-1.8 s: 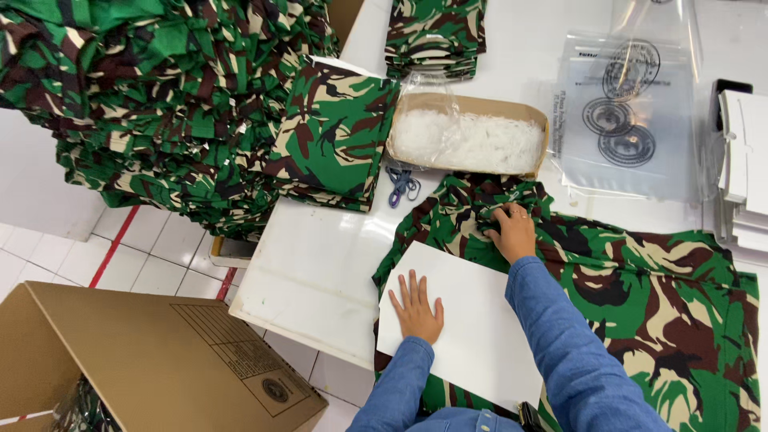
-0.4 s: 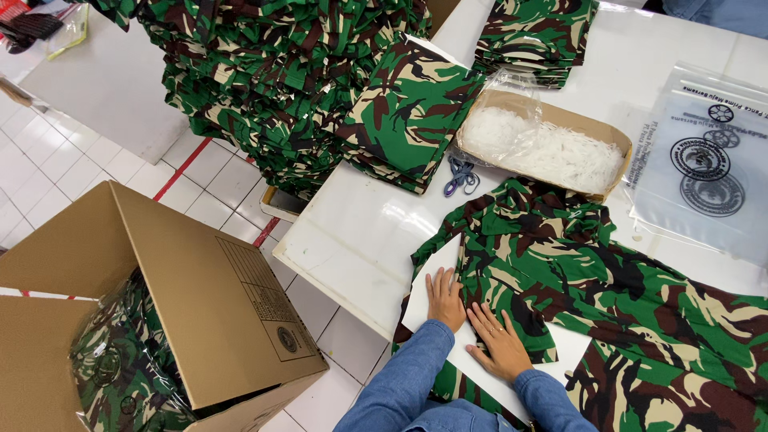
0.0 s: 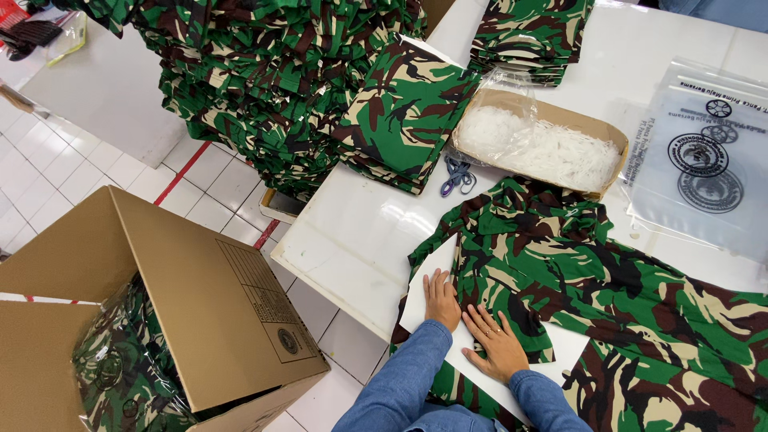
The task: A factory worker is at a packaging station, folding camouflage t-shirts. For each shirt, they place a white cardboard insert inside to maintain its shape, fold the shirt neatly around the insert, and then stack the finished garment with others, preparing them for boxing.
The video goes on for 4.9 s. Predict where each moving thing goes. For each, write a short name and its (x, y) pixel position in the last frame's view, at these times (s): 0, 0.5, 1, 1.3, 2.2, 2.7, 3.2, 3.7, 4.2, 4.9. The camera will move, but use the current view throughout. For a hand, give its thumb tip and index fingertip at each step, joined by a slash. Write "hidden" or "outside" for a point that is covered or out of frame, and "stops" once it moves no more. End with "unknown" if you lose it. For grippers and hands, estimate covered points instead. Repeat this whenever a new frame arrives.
camouflage shirt: (594, 328) (595, 336) (586, 351) (584, 355) (556, 335) (559, 342) (574, 348) (568, 316) (569, 275) (586, 298)
white cardboard insert: (490, 334) (489, 336) (497, 339) (492, 338) (495, 322) (500, 329) (503, 322) (444, 272) stops
left hand: (448, 299)/(456, 296) (462, 292)/(466, 285) (450, 301)/(472, 295) (456, 317)/(467, 296) (456, 325)/(473, 299) (470, 289)/(459, 273) (458, 303)/(458, 298) (458, 298)/(456, 301) (457, 308)/(451, 307) (456, 304)/(450, 303)
right hand: (459, 353)/(460, 314) (462, 352)/(455, 323) outside/(461, 431) (457, 417)/(459, 420) (548, 332)/(535, 309) (452, 314)/(465, 298) (456, 302)/(461, 298) (462, 273)/(473, 276) (490, 152)/(489, 154) (499, 130)/(495, 129)

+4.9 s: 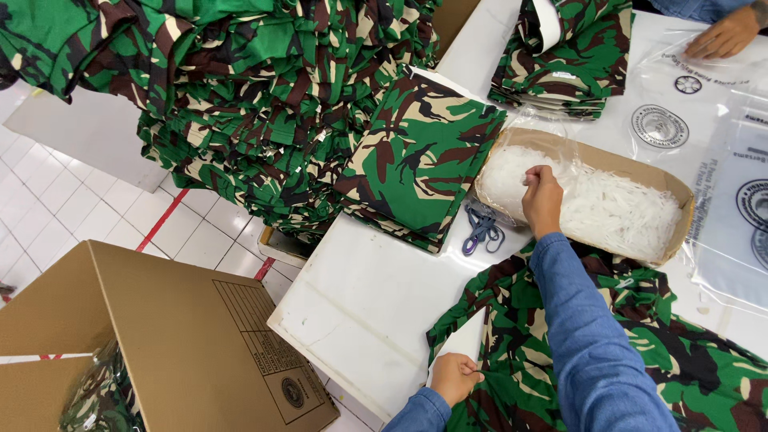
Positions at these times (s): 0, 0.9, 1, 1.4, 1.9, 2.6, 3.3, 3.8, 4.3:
camouflage shirt: (648, 384) (630, 426) (629, 424) (632, 426) (635, 429) outside outside outside outside
white cardboard insert: (466, 340) (465, 337) (465, 335) (462, 339) (462, 339) (528, 425) stops
small clear plastic clip: (526, 181) (483, 371) (482, 371) (476, 369) (479, 374) (477, 384) stops
left hand: (486, 379)/(479, 376) (485, 374)/(469, 357) (486, 376)/(469, 357) (484, 382)/(469, 359) (487, 382)/(466, 357) outside/(530, 410) outside outside outside
right hand: (535, 179)/(529, 177) (489, 370)/(482, 363) (488, 368)/(481, 363) (477, 368)/(480, 368) (485, 373)/(484, 380) outside outside outside outside

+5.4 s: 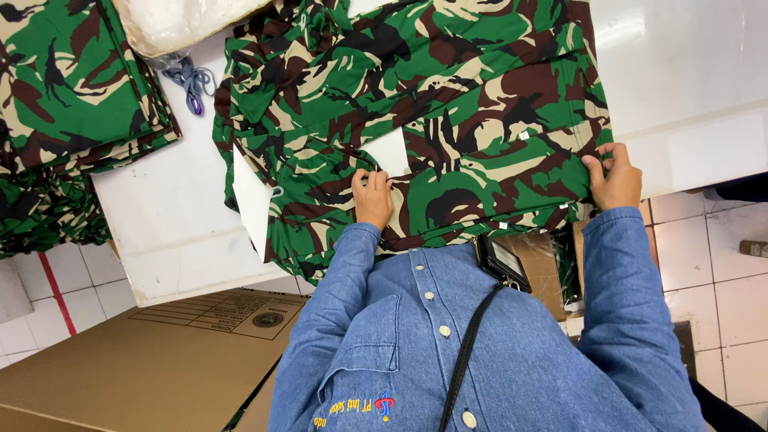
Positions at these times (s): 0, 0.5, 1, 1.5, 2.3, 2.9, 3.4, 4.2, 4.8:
camouflage shirt: (432, 144) (422, 137) (432, 151) (436, 138) (431, 150) (338, 200) (343, 180) (441, 164) (433, 161)
white cardboard insert: (324, 178) (324, 178) (324, 178) (324, 178) (324, 178) (262, 193) (264, 172) (405, 82) (398, 84)
left hand: (389, 182)/(389, 180) (382, 140)/(378, 121) (368, 164)/(378, 161) (316, 174)/(314, 173) (378, 188)/(368, 181) (323, 228)/(301, 252) (292, 224)/(283, 237) (367, 119)/(361, 128) (351, 125)/(346, 130)
right hand: (587, 160)/(600, 156) (560, 58)/(557, 42) (621, 123)/(604, 105) (561, 114)/(596, 91) (566, 124)/(572, 95) (278, 189)/(261, 169) (338, 130)/(347, 117) (466, 67)/(474, 72) (452, 64)/(465, 65)

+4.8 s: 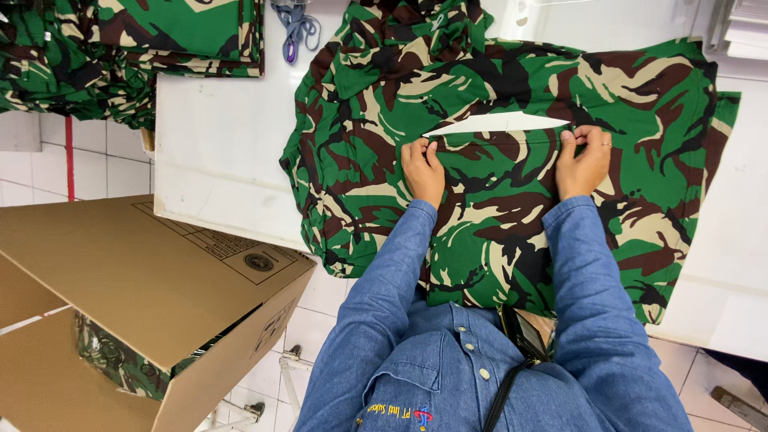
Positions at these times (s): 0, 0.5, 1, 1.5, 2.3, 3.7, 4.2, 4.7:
camouflage shirt: (498, 214) (484, 208) (494, 203) (467, 202) (485, 214) (461, 197) (481, 193) (505, 217)
white cardboard insert: (499, 122) (481, 125) (506, 118) (455, 128) (512, 128) (457, 120) (496, 111) (474, 131)
small clear plastic clip: hidden hidden hidden hidden (454, 117) (432, 139) (441, 127) (427, 147)
small clear plastic clip: hidden hidden hidden hidden hidden hidden outside (566, 118)
left hand: (435, 142)/(428, 145) (435, 140)/(429, 137) (442, 140)/(443, 133) (454, 151)/(441, 131) (453, 148)/(449, 115) (441, 139)/(438, 139) (438, 119)/(439, 108) (541, 147)/(541, 126)
right hand: (564, 129)/(576, 136) (502, 135)/(514, 113) outside outside (458, 122)/(458, 117) outside outside (556, 125)/(566, 114)

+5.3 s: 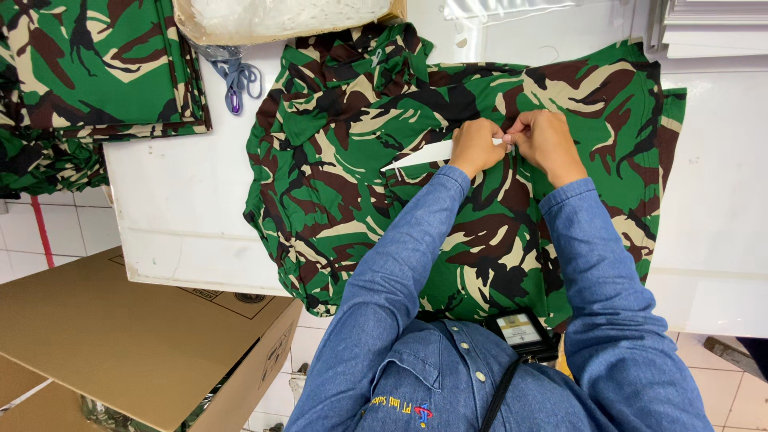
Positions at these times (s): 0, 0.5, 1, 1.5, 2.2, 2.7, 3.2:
camouflage shirt: (486, 234) (463, 218) (312, 138) outside stops
white cardboard insert: (434, 151) (438, 135) outside outside stops
white cardboard insert: hidden hidden hidden hidden outside outside (636, 90)
small clear plastic clip: (397, 170) (388, 155) hidden hidden hidden hidden hidden
left hand: (514, 144)/(508, 143) (408, 213)/(384, 203) (240, 201)/(202, 190) (228, 222)/(197, 211) (361, 223)/(331, 204) (360, 232)/(331, 216) (358, 229)/(330, 215)
right hand: (507, 142)/(508, 141) (516, 206)/(533, 201) (379, 110)/(378, 55) (239, 64)/(252, 23) (638, 16)/outside outside (540, 210)/(532, 201)

